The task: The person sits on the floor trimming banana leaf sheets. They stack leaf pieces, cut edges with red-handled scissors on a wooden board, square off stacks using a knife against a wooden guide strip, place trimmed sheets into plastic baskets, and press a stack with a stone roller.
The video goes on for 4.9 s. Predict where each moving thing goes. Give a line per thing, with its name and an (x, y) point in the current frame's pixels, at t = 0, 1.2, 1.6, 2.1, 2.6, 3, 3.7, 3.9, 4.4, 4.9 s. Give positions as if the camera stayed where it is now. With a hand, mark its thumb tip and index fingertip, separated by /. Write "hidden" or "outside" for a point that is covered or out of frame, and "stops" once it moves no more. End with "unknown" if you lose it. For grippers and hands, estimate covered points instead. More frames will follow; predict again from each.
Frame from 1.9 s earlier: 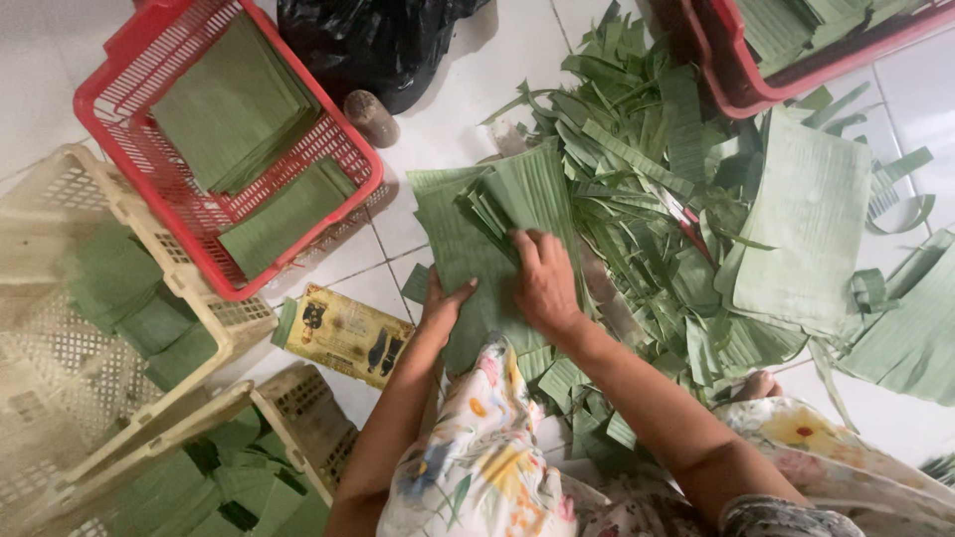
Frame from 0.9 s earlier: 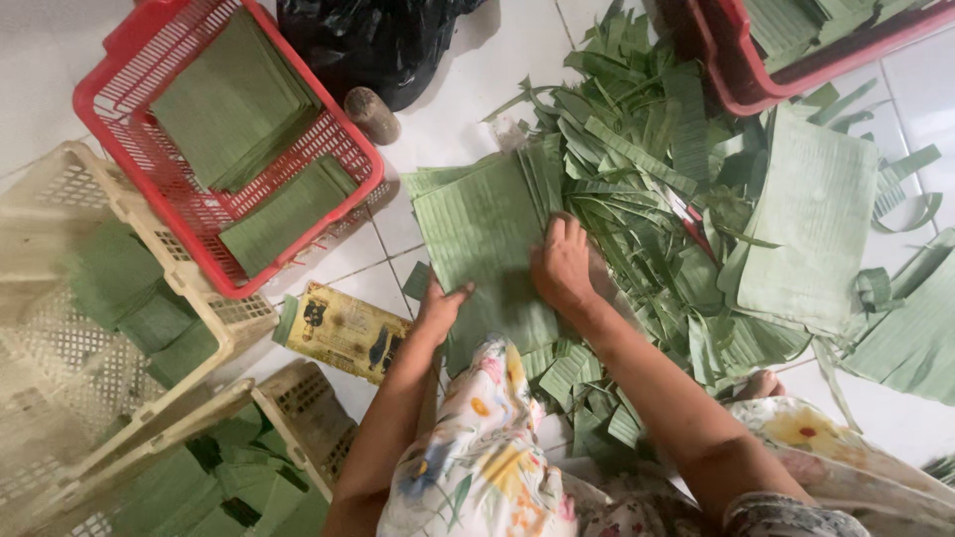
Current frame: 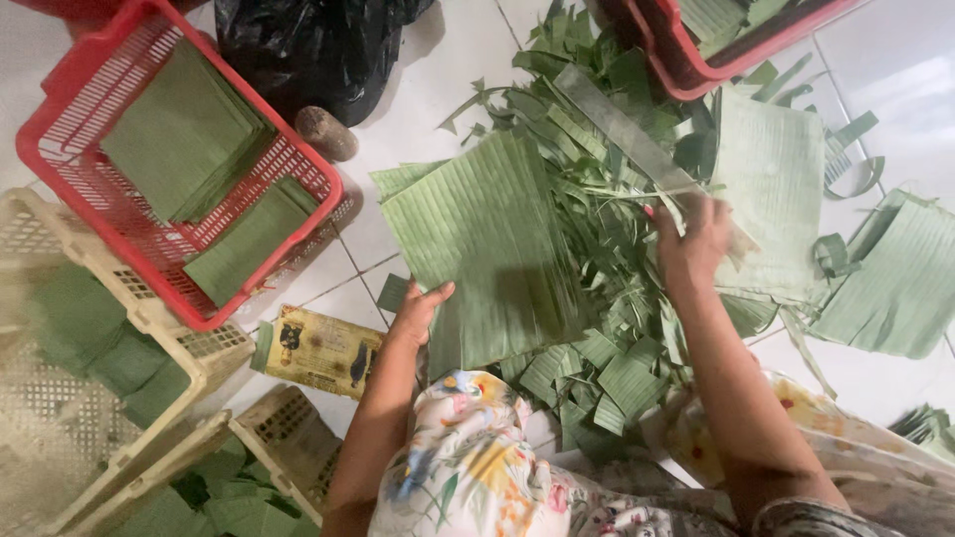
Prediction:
stack of banana leaf sheets: (480, 251) (457, 240) (452, 241) (428, 246) (441, 242) (441, 242) (441, 242) (441, 242) (450, 239) (450, 242)
yellow printed card: (328, 352) (328, 352) (328, 352) (328, 352) (320, 343) (322, 334) (345, 311) (407, 274) (476, 243) (474, 239)
left hand: (456, 279)/(444, 253) (437, 223)/(421, 169) (375, 299)/(368, 285) (395, 297)/(391, 273) (348, 337)/(282, 370) (351, 335)/(262, 370) (341, 355)/(324, 335) (377, 325)/(378, 304) (414, 291)/(416, 295) (422, 292)/(419, 286)
right hand: (649, 218)/(668, 201) (492, 283)/(497, 281) (538, 325)/(543, 303) (502, 289)/(502, 260) (511, 294)/(509, 244) (512, 297)/(514, 246) (422, 307)/(418, 260) (441, 275)/(442, 227) (493, 240)/(513, 212) (491, 238)/(515, 210)

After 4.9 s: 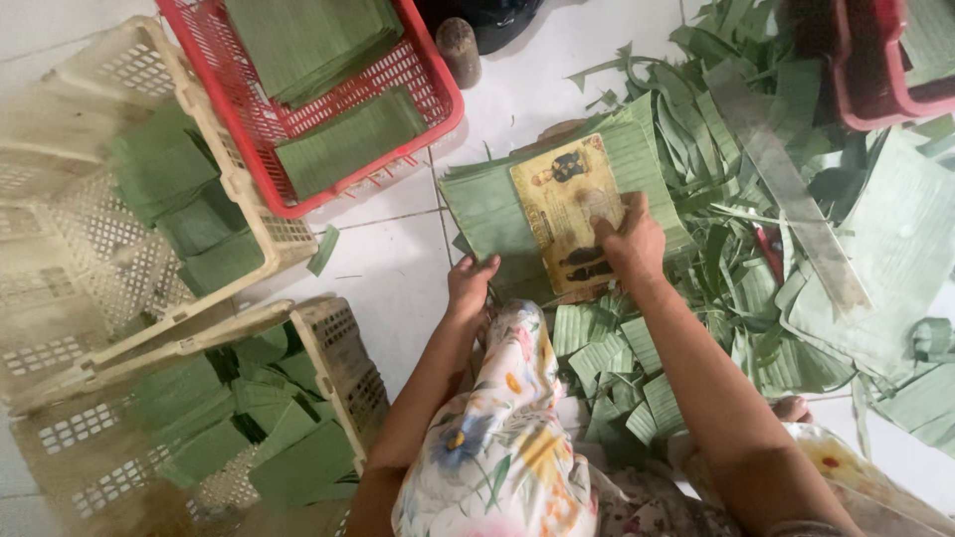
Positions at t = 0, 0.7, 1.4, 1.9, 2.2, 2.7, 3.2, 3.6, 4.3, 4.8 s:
left hand: (500, 251)/(496, 244) (485, 240)/(488, 229) (486, 240)/(488, 230) (487, 242)/(486, 236) (487, 242)/(486, 238) (487, 241)/(485, 238) (487, 241)/(488, 231) (476, 233)/(485, 232) (469, 226)/(483, 232) (491, 238)/(488, 237)

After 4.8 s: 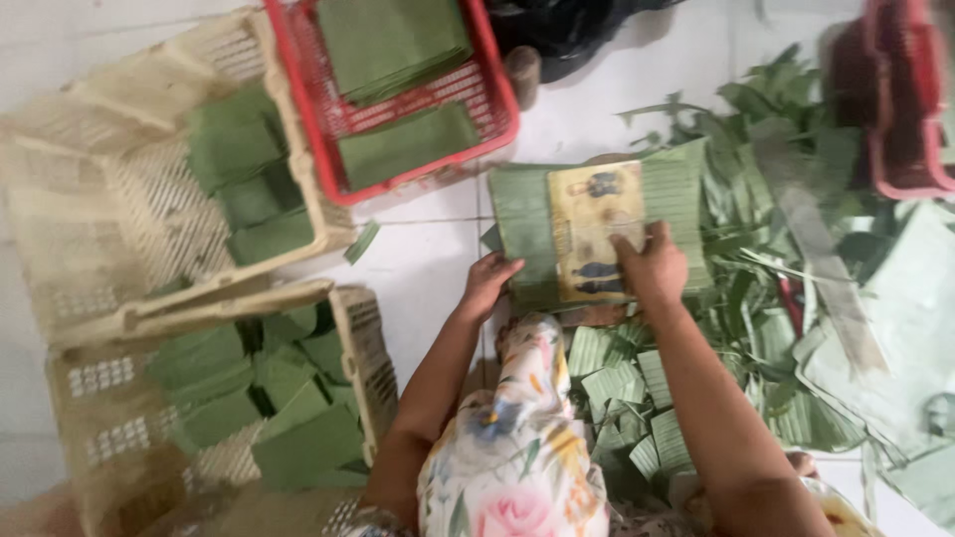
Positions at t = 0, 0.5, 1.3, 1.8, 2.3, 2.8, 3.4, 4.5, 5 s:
stack of banana leaf sheets: (591, 231) (581, 237) (577, 240) (572, 242) (578, 240) (578, 244) (575, 255) stops
long flat guide ruler: (818, 246) (818, 246) (818, 246) (818, 246) (818, 246) (818, 246) (811, 248) (621, 277) (629, 300)
yellow printed card: (600, 233) (594, 237) (598, 244) (598, 244) (598, 244) (586, 242) (698, 105) stops
left hand: (524, 254)/(520, 253) (522, 265)/(520, 255) (527, 265)/(525, 258) (526, 268)/(525, 255) (526, 266)/(519, 264) (520, 270)/(511, 267) (547, 284)/(527, 242) (612, 305)/(612, 217) (614, 307)/(618, 227)
right hand: (610, 236)/(643, 231) (613, 245)/(648, 238) outside (945, 131)/outside (723, 232)/(750, 214) (622, 243)/(645, 236) (801, 204)/(836, 190) (611, 329)/(640, 322) (792, 329)/(814, 309)

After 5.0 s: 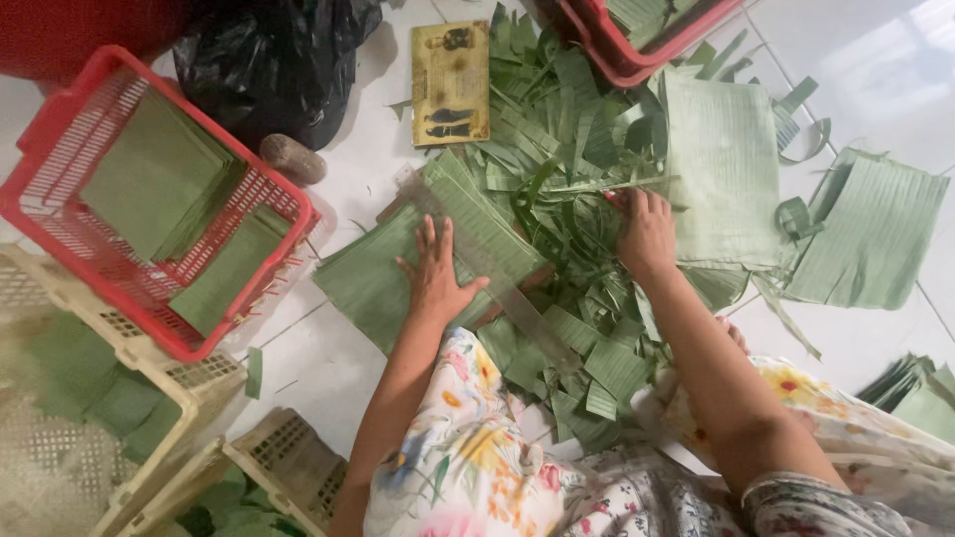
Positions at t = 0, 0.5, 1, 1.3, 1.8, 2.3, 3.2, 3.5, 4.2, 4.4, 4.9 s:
cylindrical stone: (293, 158) (293, 158) (305, 157) (313, 151) (348, 220) (550, 368) (610, 338) (626, 331) (639, 335) (631, 338) (610, 333)
red-handled utility knife: (613, 197) (608, 204) (663, 195) (717, 222) (677, 254) (771, 287) (752, 357) (746, 328) (758, 316) (738, 330) (722, 360)
left hand: (486, 282)/(444, 218) (479, 269)/(439, 217) (308, 160)/(271, 128) (321, 153)/(292, 128) (300, 247)/(333, 225) (560, 427)/(592, 370) (524, 379)/(620, 303) (528, 373)/(614, 280) (545, 368)/(617, 279) (545, 372)/(610, 281) (524, 368)/(595, 287)
right hand: (625, 214)/(630, 189) (611, 217)/(629, 197) (694, 198)/(675, 180) (732, 232)/(713, 217) (705, 290)/(705, 265) (774, 339)/(752, 277) (728, 404)/(678, 390) (732, 381)/(676, 362) (750, 356)/(705, 334) (743, 370)/(699, 344) (733, 394)/(683, 362)

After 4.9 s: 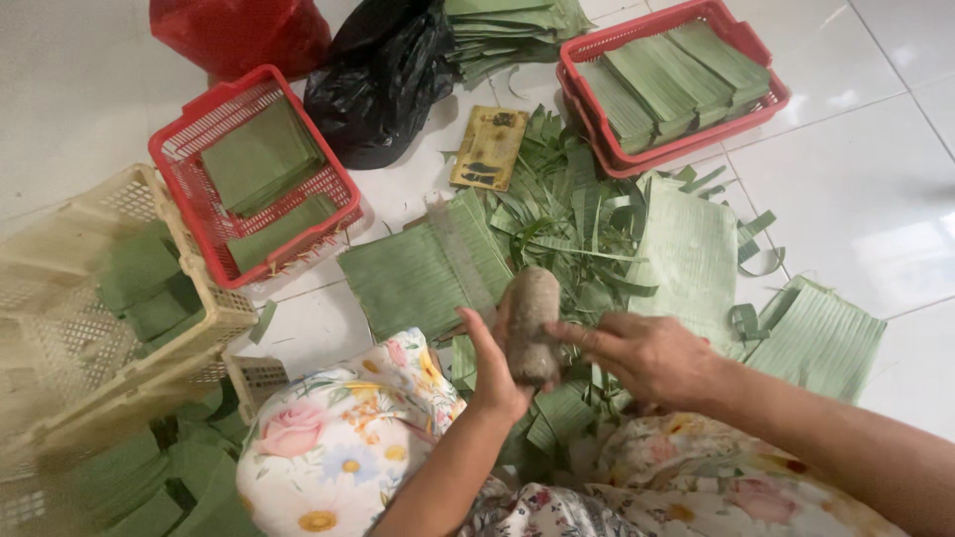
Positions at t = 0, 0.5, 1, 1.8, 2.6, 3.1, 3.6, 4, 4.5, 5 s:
cylindrical stone: (533, 325) (530, 324) (535, 335) (530, 333) (536, 333) (563, 333) (588, 248) (566, 243) (571, 249) (571, 249)
red-handled utility knife: (594, 340) (591, 343) (599, 300) (592, 311) (575, 357) (603, 344) (599, 243) (582, 237) (572, 157) (528, 153)
banana leaf strip: (582, 182) (582, 182) (582, 182) (582, 182) (582, 182) (582, 182) (582, 182) (582, 182) (565, 170) (495, 126)
left hand: (454, 311)/(527, 282) (458, 313)/(524, 279) (457, 316)/(528, 282) (452, 318)/(517, 285) (454, 313)/(518, 283) (536, 324)/(528, 289) (499, 409)/(487, 318) (430, 389)/(425, 324) (422, 369)/(441, 307) (355, 246)/(380, 234)
right hand: (594, 363)/(558, 323) (597, 333)/(596, 334) (594, 313)/(600, 306) (593, 318)/(600, 314) (583, 331)/(588, 329) (568, 331)/(571, 326) (585, 272)/(604, 247) (573, 235)/(574, 224) (566, 167)/(569, 160) (509, 167)/(502, 158)

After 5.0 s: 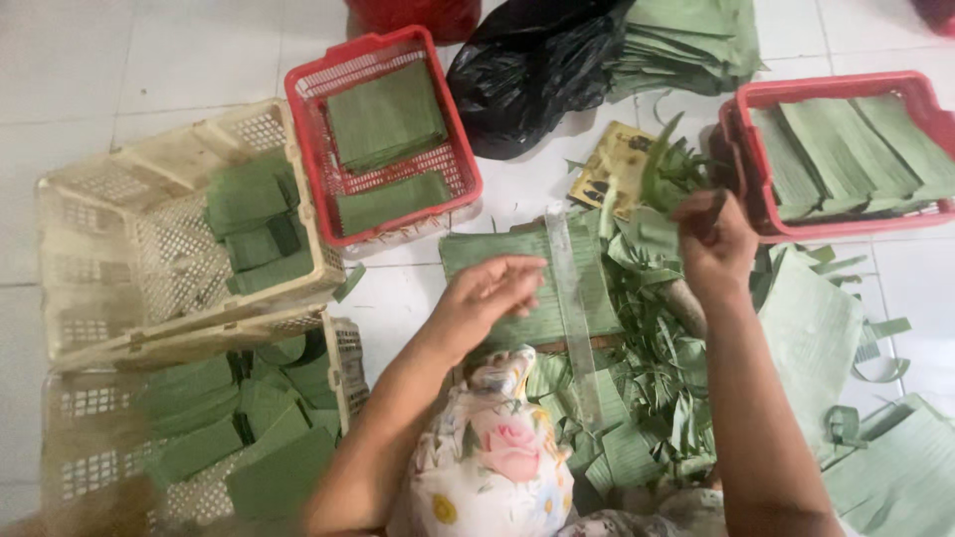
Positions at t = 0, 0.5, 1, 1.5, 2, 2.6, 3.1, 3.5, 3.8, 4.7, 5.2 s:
red-handled utility knife: (713, 221) (701, 297) (739, 308) (741, 348) (636, 348) (609, 366) (645, 348) (645, 348) (645, 348) (639, 354) (654, 361)
banana leaf strip: (664, 172) (672, 228) (583, 177) (209, 387) (214, 412) stops
left hand: (535, 283)/(551, 271) (640, 255)/(643, 242) (568, 211)/(560, 219) (194, 397)/(184, 407) (510, 278)/(511, 234) (556, 322)/(560, 261) (555, 288)/(530, 223) (551, 279)/(534, 223) (553, 282)/(541, 228) (557, 323)/(551, 252) (559, 324)/(552, 253)
right hand: (684, 227)/(683, 218) (659, 290)/(660, 279) (762, 256)/(780, 242) (759, 288)/(768, 278) (622, 321)/(639, 309) (593, 359)/(609, 367) (597, 325)/(591, 347) (585, 307)/(578, 337) (577, 327)/(578, 345) (626, 365)/(648, 373) (636, 372)/(653, 375)

